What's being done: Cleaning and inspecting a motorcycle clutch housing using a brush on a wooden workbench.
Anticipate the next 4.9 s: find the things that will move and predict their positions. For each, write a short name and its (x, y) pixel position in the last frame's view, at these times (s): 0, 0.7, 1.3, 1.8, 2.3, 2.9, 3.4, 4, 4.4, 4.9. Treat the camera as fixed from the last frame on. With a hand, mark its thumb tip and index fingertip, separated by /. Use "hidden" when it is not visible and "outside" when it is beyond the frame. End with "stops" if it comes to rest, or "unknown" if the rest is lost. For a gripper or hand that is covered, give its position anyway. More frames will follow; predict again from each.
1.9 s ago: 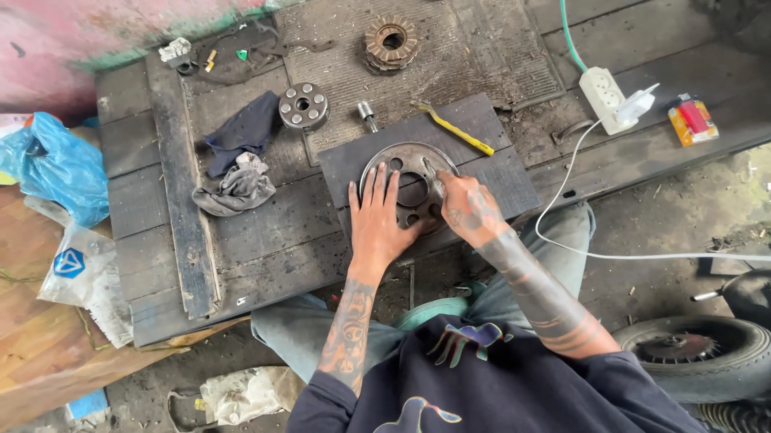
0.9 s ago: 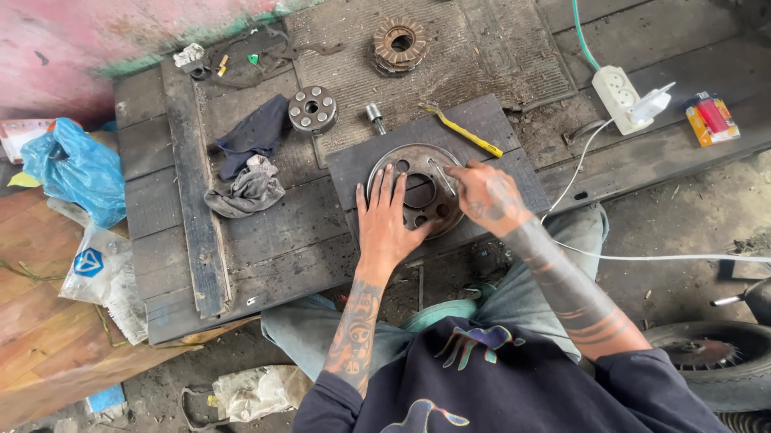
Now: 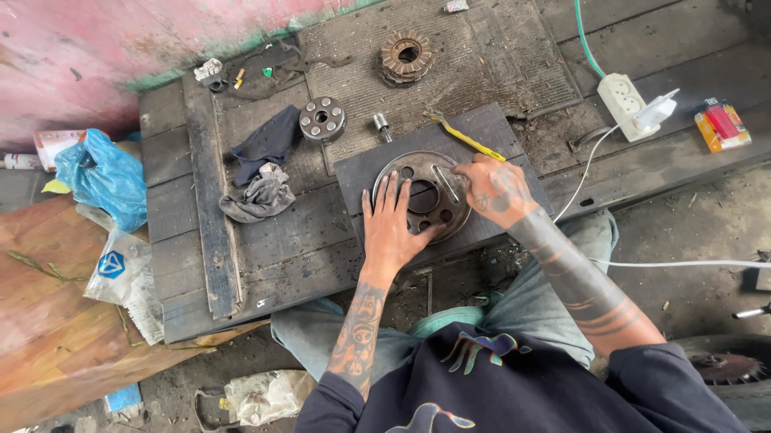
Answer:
small dark-handled metal scraper: (460, 177) (449, 184) (443, 179) (449, 181) (451, 183) (444, 184) (449, 178) (447, 179) stops
right hand: (469, 191)/(457, 178) (462, 197)/(454, 178) (455, 206)/(449, 180) (462, 195)/(452, 183) (461, 198)/(449, 183) (460, 197)/(450, 181) (457, 195)/(453, 176) (458, 189)/(453, 178) (449, 213)/(447, 184) (460, 203)/(448, 180)

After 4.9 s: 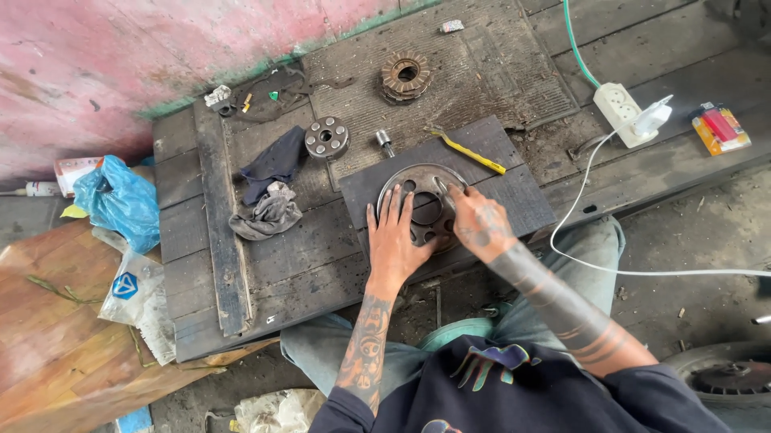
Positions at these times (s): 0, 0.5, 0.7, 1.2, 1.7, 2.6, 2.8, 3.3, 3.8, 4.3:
right hand: (464, 214)/(451, 192) (461, 213)/(450, 190) (452, 218)/(447, 186) (463, 207)/(455, 196) (452, 206)/(454, 184) stops

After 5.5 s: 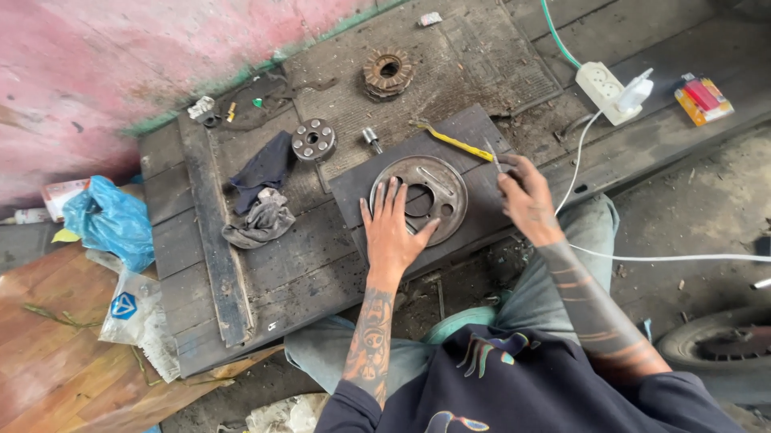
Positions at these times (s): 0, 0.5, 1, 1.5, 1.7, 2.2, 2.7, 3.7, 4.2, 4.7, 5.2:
round metal clutch housing: (418, 201) (417, 216) (427, 220) (437, 208) (435, 207) (435, 208) (438, 208) (438, 208) (440, 210) (437, 213) (445, 214)
small dark-handled metal scraper: (501, 170) (492, 213) (481, 218) (454, 194) (448, 187) (436, 180) (441, 177) (441, 175) (438, 177) (471, 187) (433, 219)
left hand: (439, 225)/(406, 186) (439, 228)/(399, 206) (443, 234)/(409, 200) (444, 230)/(409, 192) (442, 230)/(409, 192) (442, 223)/(408, 192) (444, 224)/(410, 193) (443, 226)/(410, 194) (445, 225)/(411, 193) (452, 230)/(404, 211) (438, 258)/(401, 202)
right hand: (499, 177)/(491, 160) (495, 223)/(487, 202) (480, 223)/(474, 209) (461, 200)/(449, 190) (458, 193)/(448, 182) (440, 182)/(451, 187) (434, 182)/(453, 177) (437, 182)/(450, 180) (434, 186)/(442, 180) (467, 192)/(459, 180) (439, 223)/(432, 211)

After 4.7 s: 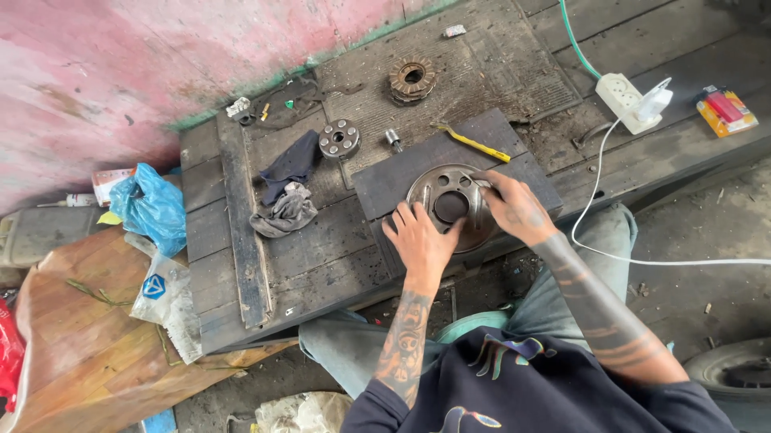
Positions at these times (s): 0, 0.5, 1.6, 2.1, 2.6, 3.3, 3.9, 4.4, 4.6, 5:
small dark-handled metal scraper: (485, 184) (446, 214) (436, 208) stops
left hand: (465, 224)/(420, 205) (450, 251)/(416, 195) (445, 246)/(420, 203) (449, 249)/(418, 201) (460, 252)/(418, 201) (468, 253)/(419, 201) (474, 247)/(418, 201) (444, 246)/(420, 203) (452, 248)/(420, 201) (465, 250)/(419, 198)
right hand: (481, 189)/(474, 177) (452, 218)/(446, 207) (447, 216)/(437, 200) (452, 216)/(438, 202) (448, 213)/(439, 199) (452, 210)/(438, 202) (451, 205)/(441, 199) (443, 213)/(442, 207) (446, 208)/(447, 208) (449, 203)/(440, 192)

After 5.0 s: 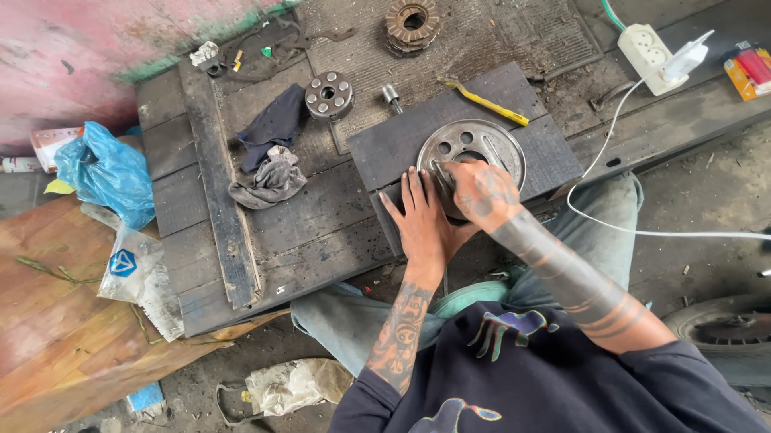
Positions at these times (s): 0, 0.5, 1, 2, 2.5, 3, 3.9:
round metal clutch housing: (471, 170) (470, 171) (469, 169) (471, 170) (469, 171) (403, 166) (444, 191)
small dark-handled metal scraper: (441, 174) (442, 175) (441, 176) (441, 176) (529, 142) (539, 140) (539, 143)
left hand: (475, 227)/(425, 169) (481, 226)/(424, 170) (474, 227)/(424, 171) (486, 220)/(424, 171) (489, 232)/(494, 188) (390, 188)/(375, 176) (452, 241)/(467, 200)
right hand: (457, 175)/(447, 163) (461, 177)/(447, 163) (457, 181)/(445, 176) (453, 175)/(440, 161) (531, 148)/(523, 131) (541, 149)/(527, 134) (536, 152)/(526, 133)

